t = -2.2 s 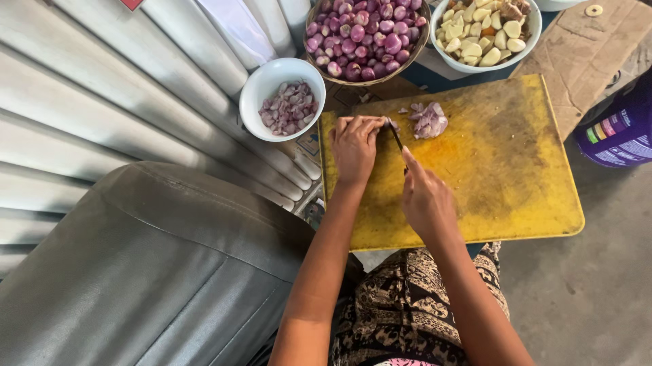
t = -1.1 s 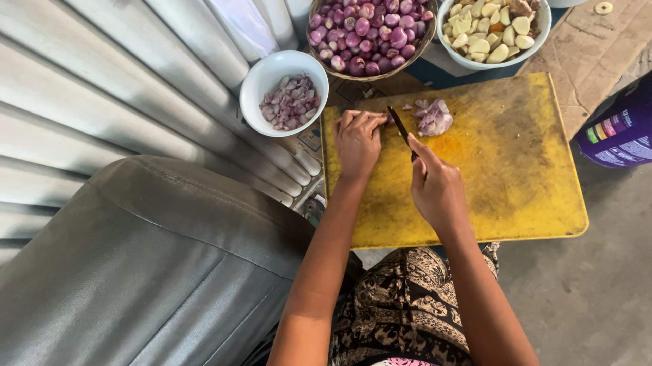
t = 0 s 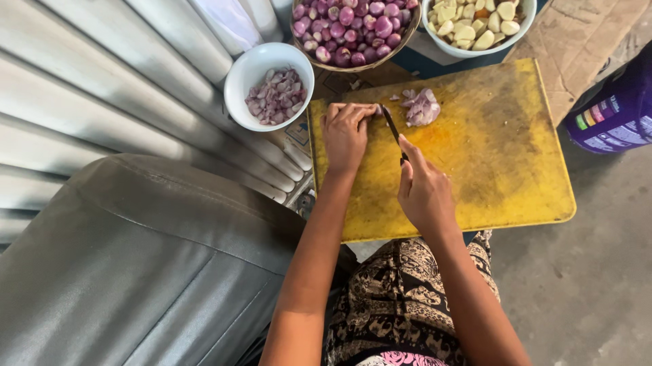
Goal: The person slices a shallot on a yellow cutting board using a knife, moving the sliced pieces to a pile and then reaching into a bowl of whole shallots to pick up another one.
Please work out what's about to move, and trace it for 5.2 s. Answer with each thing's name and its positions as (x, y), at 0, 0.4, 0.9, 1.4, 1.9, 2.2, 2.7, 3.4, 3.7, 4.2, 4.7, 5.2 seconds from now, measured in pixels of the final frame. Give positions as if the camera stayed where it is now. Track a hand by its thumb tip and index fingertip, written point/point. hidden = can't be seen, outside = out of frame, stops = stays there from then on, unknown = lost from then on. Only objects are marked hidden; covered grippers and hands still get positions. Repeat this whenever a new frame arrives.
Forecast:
black-handled kitchen knife: (397, 137) (396, 134) (395, 134) (396, 131) (392, 127) (397, 142) (420, 149) (414, 142) (399, 129) (390, 129) (393, 137) (393, 135)
left hand: (367, 121)/(373, 110) (366, 120)/(372, 110) (368, 116)/(373, 109) (366, 119)/(373, 109) (367, 120)/(373, 108) (370, 113)/(373, 106) (379, 116)/(377, 105) (375, 115)/(374, 101) (370, 114)/(369, 96) (369, 113)/(368, 109) stops
right hand: (405, 162)/(402, 137) (404, 158)/(399, 133) (401, 156)/(397, 134) (405, 155)/(399, 129) (397, 149)/(394, 127) (403, 165)/(401, 139) (429, 164)/(426, 140) (416, 155)/(421, 128) (402, 154)/(404, 126) (394, 156)/(392, 129) (398, 166)/(398, 138) (396, 160)/(396, 134)

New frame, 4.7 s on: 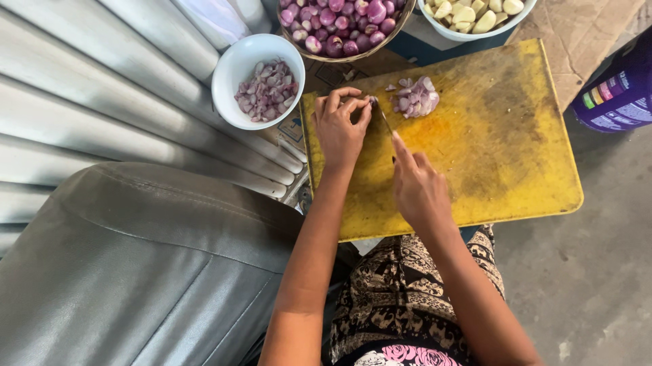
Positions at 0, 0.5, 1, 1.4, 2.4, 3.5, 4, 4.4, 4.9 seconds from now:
right hand: (397, 162)/(396, 133) (395, 157)/(394, 130) (393, 156)/(391, 127) (396, 152)/(394, 126) (396, 156)/(395, 128) (397, 154)/(398, 128) (396, 152)/(397, 125) (390, 149)/(390, 121) (400, 155)/(399, 131)

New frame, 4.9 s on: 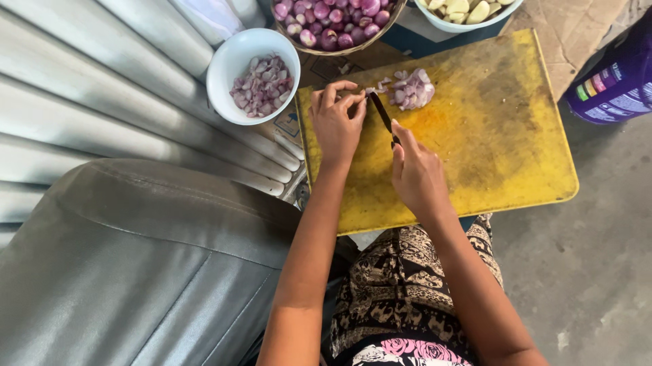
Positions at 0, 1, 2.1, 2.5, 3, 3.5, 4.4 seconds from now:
black-handled kitchen knife: (391, 129) (386, 121) (385, 126) (389, 121) (384, 120) (382, 119) (400, 139)

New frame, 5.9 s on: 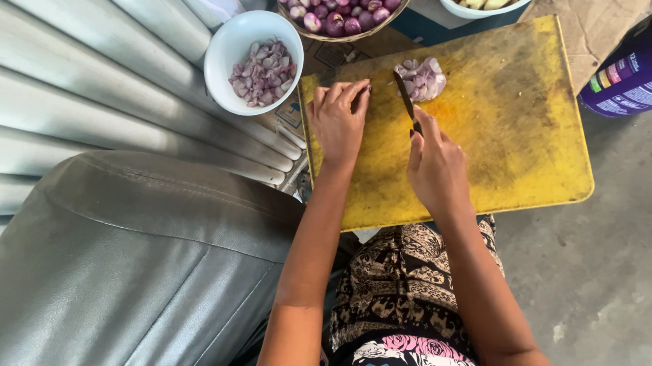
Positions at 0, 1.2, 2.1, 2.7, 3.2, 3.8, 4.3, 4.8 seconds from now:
black-handled kitchen knife: (414, 118) (394, 123) (390, 117) (395, 125) (392, 119) (396, 121) (393, 120) (390, 114)
right hand: (415, 134)/(418, 109) (398, 145)/(399, 118) (394, 141)/(395, 114) (399, 145)/(399, 117) (396, 141)/(397, 114) (401, 141)/(400, 115) (397, 142)/(396, 114) (393, 137)/(394, 110)

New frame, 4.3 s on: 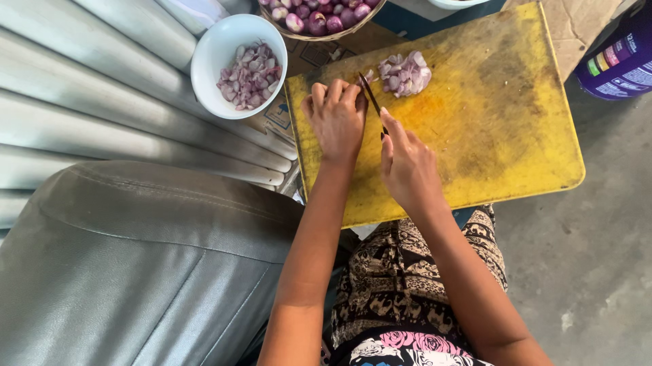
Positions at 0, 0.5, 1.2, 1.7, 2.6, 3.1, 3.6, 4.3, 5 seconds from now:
black-handled kitchen knife: (381, 116) (378, 110) (387, 119) (381, 115) (394, 131) (393, 117) (388, 132) (388, 141) (404, 117)
left hand: (362, 96)/(357, 91) (361, 96)/(357, 91) (360, 92)/(355, 92) (359, 95)/(355, 91) (357, 88)/(353, 91) (350, 89)/(350, 65) (336, 94)/(331, 65) (375, 113)/(322, 62) (386, 97)/(350, 43)
right hand: (386, 138)/(384, 110) (383, 133)/(383, 106) (393, 139)/(390, 111) (387, 135)/(385, 108) (399, 145)/(395, 121) (399, 139)/(396, 111) (394, 150)/(397, 118) (403, 157)/(398, 128) (421, 132)/(426, 114)

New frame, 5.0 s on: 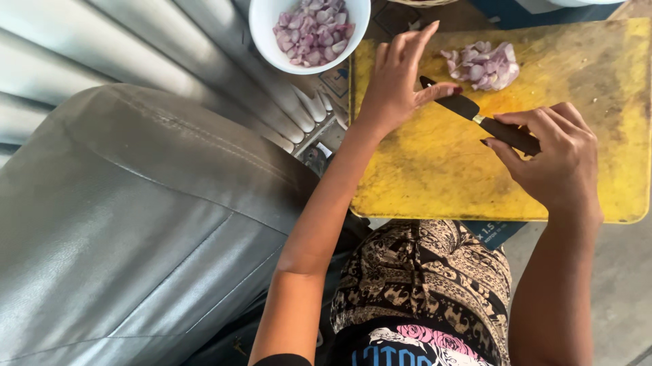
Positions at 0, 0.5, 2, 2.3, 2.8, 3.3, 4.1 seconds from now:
black-handled kitchen knife: (478, 119) (500, 124) (479, 124) (467, 114) (501, 87) (480, 81) (480, 86)
left hand: (455, 93)/(435, 23) (457, 76)/(441, 19) (390, 102)/(394, 68) (396, 108)/(403, 76) (406, 69)/(411, 37) outside outside
right hand: (491, 140)/(506, 122) (511, 146)/(527, 125) (486, 141)/(493, 131) (471, 129)/(480, 122) (517, 103)/(499, 98) (478, 95)/(476, 93) (476, 102)/(478, 92)

